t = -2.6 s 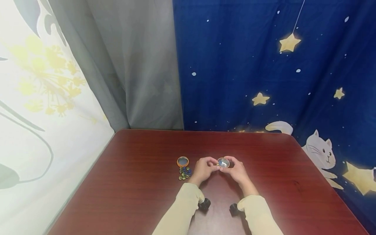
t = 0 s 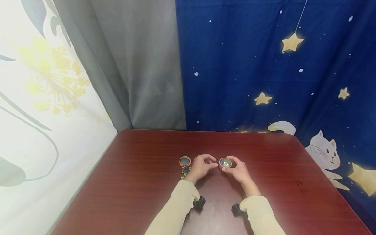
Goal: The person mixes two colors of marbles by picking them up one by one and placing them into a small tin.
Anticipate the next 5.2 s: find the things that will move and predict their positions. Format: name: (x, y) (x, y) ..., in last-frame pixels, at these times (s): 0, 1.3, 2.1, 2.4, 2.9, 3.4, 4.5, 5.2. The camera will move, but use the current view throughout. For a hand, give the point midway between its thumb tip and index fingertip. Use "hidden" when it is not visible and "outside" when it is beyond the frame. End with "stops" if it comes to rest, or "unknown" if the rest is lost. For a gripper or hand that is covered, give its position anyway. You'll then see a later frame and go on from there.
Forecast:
left hand: (213, 163) (205, 165) (196, 167) (193, 168) (186, 169) (181, 173) (180, 177) (180, 178)

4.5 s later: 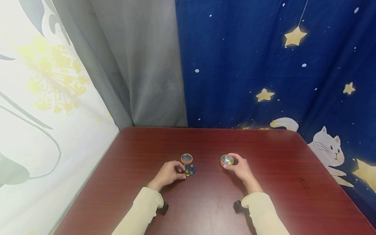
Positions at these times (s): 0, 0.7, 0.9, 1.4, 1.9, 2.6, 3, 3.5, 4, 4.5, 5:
yellow-green glass marble: (184, 174) (184, 174) (183, 174) (184, 174) (185, 172) (192, 168) (199, 167) (205, 166) (210, 165) (216, 164) (220, 162)
left hand: (182, 175) (182, 176) (182, 176) (182, 176) (182, 174) (190, 170) (197, 169) (203, 168) (209, 167) (215, 166) (218, 164)

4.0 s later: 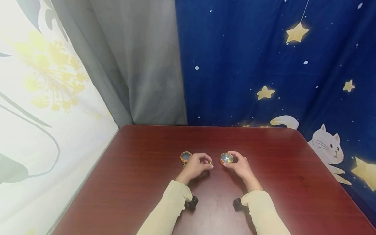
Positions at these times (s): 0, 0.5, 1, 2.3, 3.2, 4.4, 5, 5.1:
yellow-green glass marble: (210, 163) (216, 162) (220, 160) (223, 157) (224, 157) hidden hidden hidden
left hand: (209, 165) (215, 164) (218, 162) (221, 158) (221, 159) (209, 155) (202, 157) (200, 157)

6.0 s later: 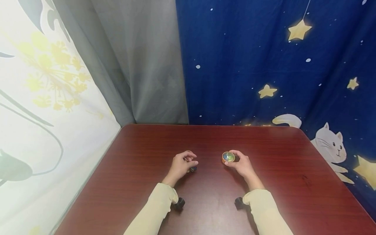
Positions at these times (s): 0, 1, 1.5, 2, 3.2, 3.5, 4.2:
yellow-green glass marble: hidden hidden hidden (188, 171) (188, 171) (190, 168) (194, 164)
left hand: (193, 160) (185, 168) (186, 171) (185, 173) (185, 172) (186, 169) (191, 165)

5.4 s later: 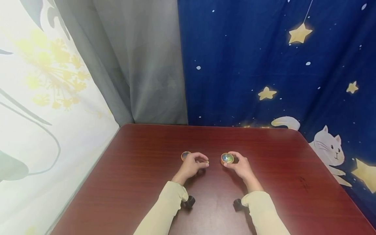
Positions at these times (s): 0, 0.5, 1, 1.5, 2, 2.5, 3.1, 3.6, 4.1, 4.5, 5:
yellow-green glass marble: (207, 163) (215, 160) (221, 158) (223, 157) (223, 157) (225, 157) hidden hidden hidden hidden hidden
left hand: (205, 163) (213, 161) (219, 160) (220, 157) (221, 159) (221, 159) (219, 158) (217, 156) (211, 156) (205, 158) (197, 159)

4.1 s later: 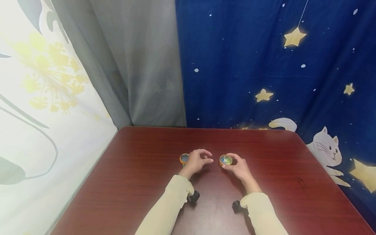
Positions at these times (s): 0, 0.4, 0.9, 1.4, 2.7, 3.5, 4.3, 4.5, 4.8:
left hand: (209, 159) (203, 160) (196, 161) (189, 163) (181, 169) (180, 170) (181, 168) (181, 167) (183, 165)

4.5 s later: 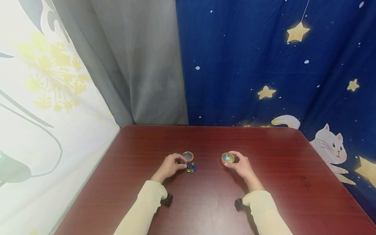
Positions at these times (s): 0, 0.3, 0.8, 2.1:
yellow-green glass marble: (186, 163) (188, 161) (192, 159) (215, 156)
left hand: (183, 165) (185, 163) (190, 161) (214, 157)

